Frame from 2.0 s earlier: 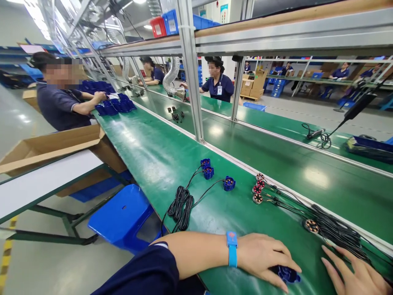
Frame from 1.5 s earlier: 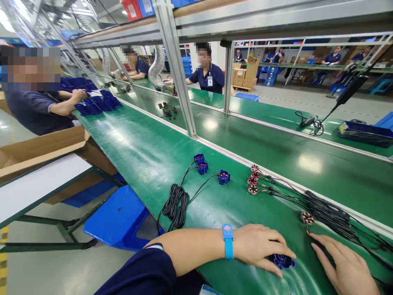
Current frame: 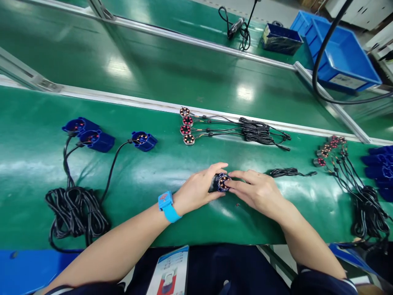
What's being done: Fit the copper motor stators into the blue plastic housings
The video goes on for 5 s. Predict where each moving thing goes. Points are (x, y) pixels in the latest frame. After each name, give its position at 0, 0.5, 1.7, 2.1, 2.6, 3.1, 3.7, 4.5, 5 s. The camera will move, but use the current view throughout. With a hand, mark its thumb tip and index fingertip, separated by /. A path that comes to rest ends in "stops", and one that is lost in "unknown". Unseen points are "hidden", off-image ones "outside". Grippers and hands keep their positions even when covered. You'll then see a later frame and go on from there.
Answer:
blue plastic housing: (220, 183) (223, 184) (222, 191) (221, 181) (219, 180) (217, 182) (215, 181) (215, 175) (218, 175)
copper stator with black cable: (224, 181) (225, 183) (222, 187) (221, 180) (216, 180) (215, 181) (214, 180) hidden hidden
left hand: (222, 194)/(227, 166) (223, 194)/(223, 175) (226, 202)/(226, 192) (221, 187)/(218, 180) (220, 186)/(214, 179) (220, 189)/(213, 177) (217, 187)/(214, 174) (218, 192)/(224, 184) (219, 186)/(225, 178)
right hand: (233, 189)/(226, 183) (235, 190)/(231, 178) (243, 183)/(238, 177) (233, 184)/(228, 181) (229, 191)/(221, 188) (228, 190)/(221, 186) (224, 188)/(218, 180) (225, 187)/(229, 180) (222, 188)/(228, 181)

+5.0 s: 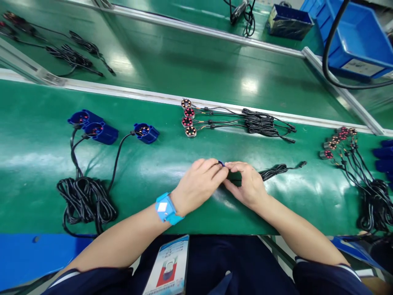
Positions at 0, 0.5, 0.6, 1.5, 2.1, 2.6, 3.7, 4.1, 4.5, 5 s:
blue plastic housing: (220, 166) (215, 169) (215, 170) (135, 129) stops
copper stator with black cable: hidden (216, 168) (215, 169) (131, 126) stops
copper stator with black cable: (191, 131) (191, 131) (191, 131) (191, 131) (191, 131) (191, 131) (201, 159) (204, 168) stops
red-wound stator with black cable: (187, 122) (187, 122) (187, 122) (187, 122) (187, 122) (187, 122) (199, 149) (203, 158) stops
red-wound stator with black cable: (189, 113) (189, 113) (189, 113) (189, 113) (189, 113) (189, 113) (205, 139) (211, 149) stops
copper stator with black cable: (186, 104) (186, 104) (186, 104) (186, 104) (186, 104) (186, 104) (212, 139) (208, 139) stops
left hand: (221, 177)/(227, 169) (218, 177)/(219, 160) (217, 176)/(225, 162) (155, 190)/(145, 188) (182, 153)/(178, 142) (151, 182)/(138, 185) (228, 170)/(215, 136) (214, 163)/(209, 149) (216, 161)/(212, 148) (203, 176)/(203, 171)
right hand: (224, 178)/(230, 171) (226, 185)/(229, 163) (245, 188)/(246, 158) (222, 216)/(212, 199) (220, 214)/(212, 199) (221, 212)/(212, 194) (284, 173)/(281, 163) (284, 175)/(288, 172) (292, 156)/(293, 153) (282, 190)/(286, 182)

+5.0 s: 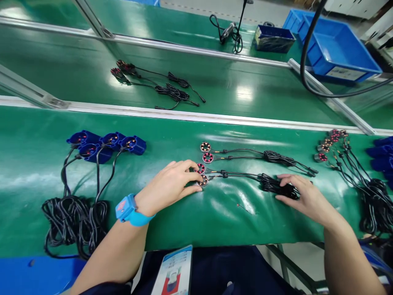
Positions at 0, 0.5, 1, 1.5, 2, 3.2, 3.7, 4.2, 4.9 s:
copper stator with black cable: (202, 180) (209, 184) (203, 190) (215, 195) (206, 193) (206, 196) stops
red-wound stator with black cable: (200, 169) (208, 169) (208, 169) (208, 169) (208, 169) (208, 169) (209, 170) (206, 177) (205, 180)
left hand: (201, 187)/(200, 182) (209, 191)/(207, 188) (207, 191)/(212, 183) (216, 203)/(223, 194) (209, 201)/(207, 196) (210, 199)/(210, 193) (211, 183)/(209, 179) (211, 182)/(205, 180) (203, 157)/(205, 150)
right hand: (280, 196)/(284, 187) (272, 194)/(275, 183) (228, 190)/(219, 181) (235, 188)/(226, 187) (233, 199)/(228, 204) (222, 197)/(215, 177) (226, 185)/(223, 170) (221, 172)/(220, 174) (238, 152)/(235, 145)

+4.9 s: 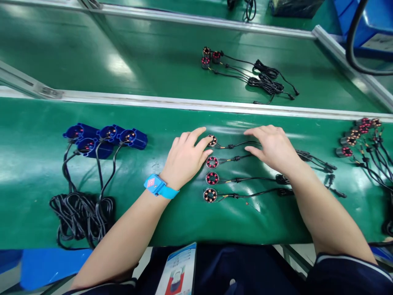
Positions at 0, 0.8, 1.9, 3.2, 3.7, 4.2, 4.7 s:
copper stator with black cable: (212, 141) (208, 148) stops
copper stator with black cable: (206, 52) (206, 52) (206, 52) (206, 52) (206, 52) (210, 113) (213, 117)
red-wound stator with black cable: (217, 57) (231, 56) (224, 118) (219, 124) (216, 129) stops
red-wound stator with black cable: (206, 62) hidden hidden (209, 141) stops
left hand: (210, 152)/(211, 144) (230, 75)/(233, 47) (224, 127)/(224, 115) (208, 135)/(212, 133) (213, 131)/(211, 132) (211, 133)/(212, 132) (213, 132)/(213, 127)
right hand: (248, 147)/(245, 138) (271, 97)/(288, 65) (297, 130)/(295, 115) (305, 142)/(307, 141) (295, 131)/(290, 130) (288, 127)/(291, 120) (305, 126)/(302, 123)

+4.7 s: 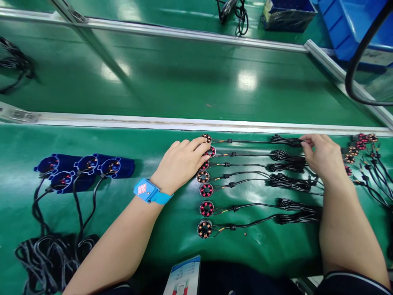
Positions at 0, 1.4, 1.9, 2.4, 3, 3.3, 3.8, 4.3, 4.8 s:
left hand: (207, 155)/(207, 149) (209, 143)/(210, 142) (210, 142)/(211, 142) (209, 157)/(208, 157) (210, 154)/(205, 157) (209, 153)/(205, 158) (204, 165)/(200, 167) (200, 166)/(194, 167) (148, 92)/(147, 81)
right hand: (303, 144)/(300, 140) (224, 140)/(217, 129) (223, 140)/(219, 126) (227, 160)/(214, 147) (220, 150)/(221, 154) (222, 146)/(218, 146) (223, 167)/(223, 162) (230, 161)/(229, 155) (238, 197)/(235, 198)

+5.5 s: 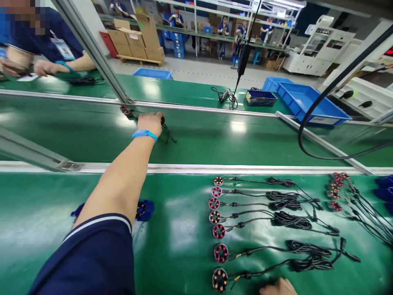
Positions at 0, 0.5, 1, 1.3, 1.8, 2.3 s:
pair of stators with black cables: (128, 111) (148, 124) (186, 142) (193, 141) (205, 153) outside
left hand: (166, 123)/(162, 118) (178, 130)/(186, 129) (234, 157)/(240, 149) (194, 147)/(192, 135) (203, 160)/(199, 148) outside

